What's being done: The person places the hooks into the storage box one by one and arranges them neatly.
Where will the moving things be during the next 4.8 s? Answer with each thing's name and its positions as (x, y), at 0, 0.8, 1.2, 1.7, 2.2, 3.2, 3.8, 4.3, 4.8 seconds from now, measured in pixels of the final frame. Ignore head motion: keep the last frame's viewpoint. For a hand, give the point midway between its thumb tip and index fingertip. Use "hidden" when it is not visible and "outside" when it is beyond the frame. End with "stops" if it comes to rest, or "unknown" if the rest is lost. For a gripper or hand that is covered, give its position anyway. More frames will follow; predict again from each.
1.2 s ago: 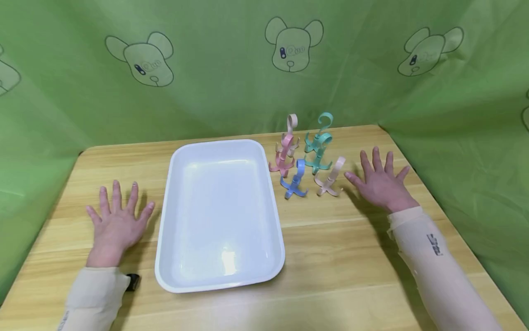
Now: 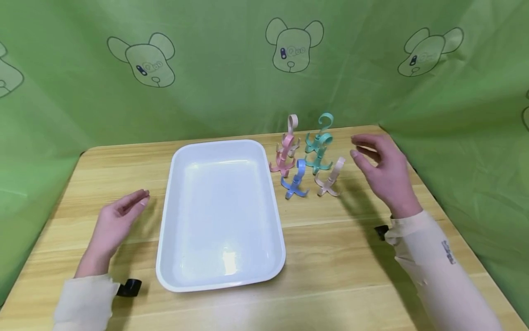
blue plastic hook: (296, 181) (296, 181) (296, 181) (296, 182) (296, 181) (297, 174) (287, 163) (259, 155) (239, 152)
left hand: (162, 194) (180, 201) stops
right hand: (363, 145) (315, 162) (313, 164) (313, 167) (312, 167) (314, 157) (303, 144) (270, 134) (248, 130)

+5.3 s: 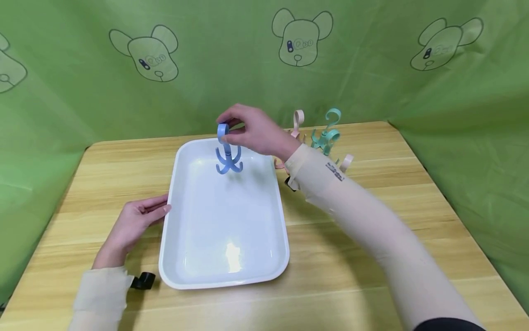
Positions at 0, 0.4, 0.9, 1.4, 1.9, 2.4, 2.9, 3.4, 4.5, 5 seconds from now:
blue plastic hook: (227, 154) (217, 159) (210, 169) (208, 170) stops
right hand: (234, 133) (223, 140) (217, 151) (212, 153) (209, 151) (218, 146) (229, 134) (241, 130) (294, 129) (313, 133)

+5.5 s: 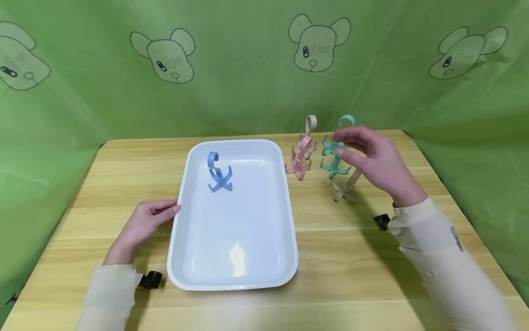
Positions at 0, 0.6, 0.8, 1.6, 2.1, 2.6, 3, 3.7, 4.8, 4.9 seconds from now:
beige plastic hook: (349, 186) (349, 186) (349, 186) (351, 184) (350, 184) (343, 182) (338, 180) (329, 171) (297, 158) (292, 160)
right hand: (347, 144) (367, 147) (367, 150) (366, 165) (365, 167) (362, 164) (358, 161) (345, 150) (312, 138) (307, 139)

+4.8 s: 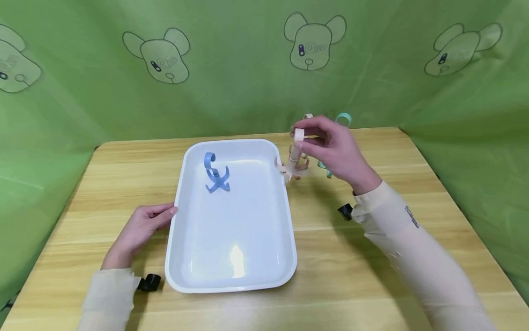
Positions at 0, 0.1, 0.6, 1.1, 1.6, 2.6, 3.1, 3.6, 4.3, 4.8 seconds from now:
beige plastic hook: (294, 157) (289, 159) (273, 158) (262, 160) (253, 164) (254, 174) stops
right hand: (308, 138) (304, 138) (284, 137) (272, 139) (266, 145) (265, 155) (267, 152) (277, 145) (306, 131) (313, 136)

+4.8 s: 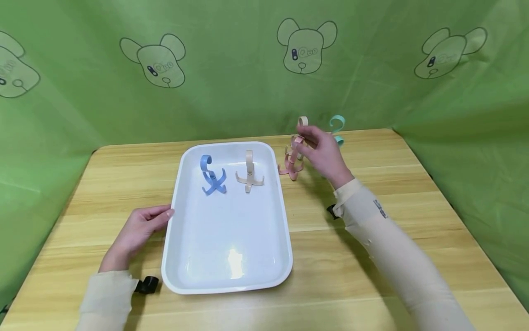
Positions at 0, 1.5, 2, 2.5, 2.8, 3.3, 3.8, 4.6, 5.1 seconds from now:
pink plastic hook: (293, 161) (293, 160) (297, 155) (296, 154) (293, 157) (285, 164) (273, 171) (254, 181) (239, 193)
right hand: (308, 137) (310, 140) (313, 136) (313, 134) (310, 135) (303, 140) (288, 149) (264, 162) (247, 175)

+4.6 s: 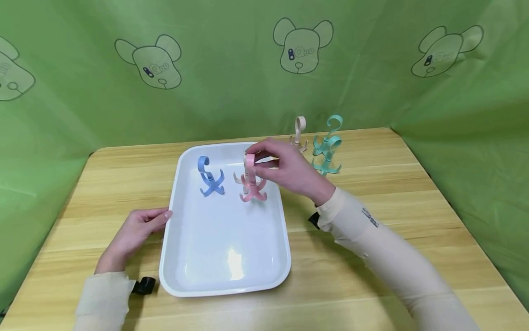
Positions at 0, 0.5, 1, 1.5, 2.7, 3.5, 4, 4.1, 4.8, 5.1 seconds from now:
pink plastic hook: (251, 182) (237, 194) (228, 198) (220, 204) (212, 207) (213, 202) stops
right hand: (261, 163) (244, 175) (233, 182) (225, 186) (215, 191) (222, 185) (232, 177) (236, 175) (257, 163) (267, 159)

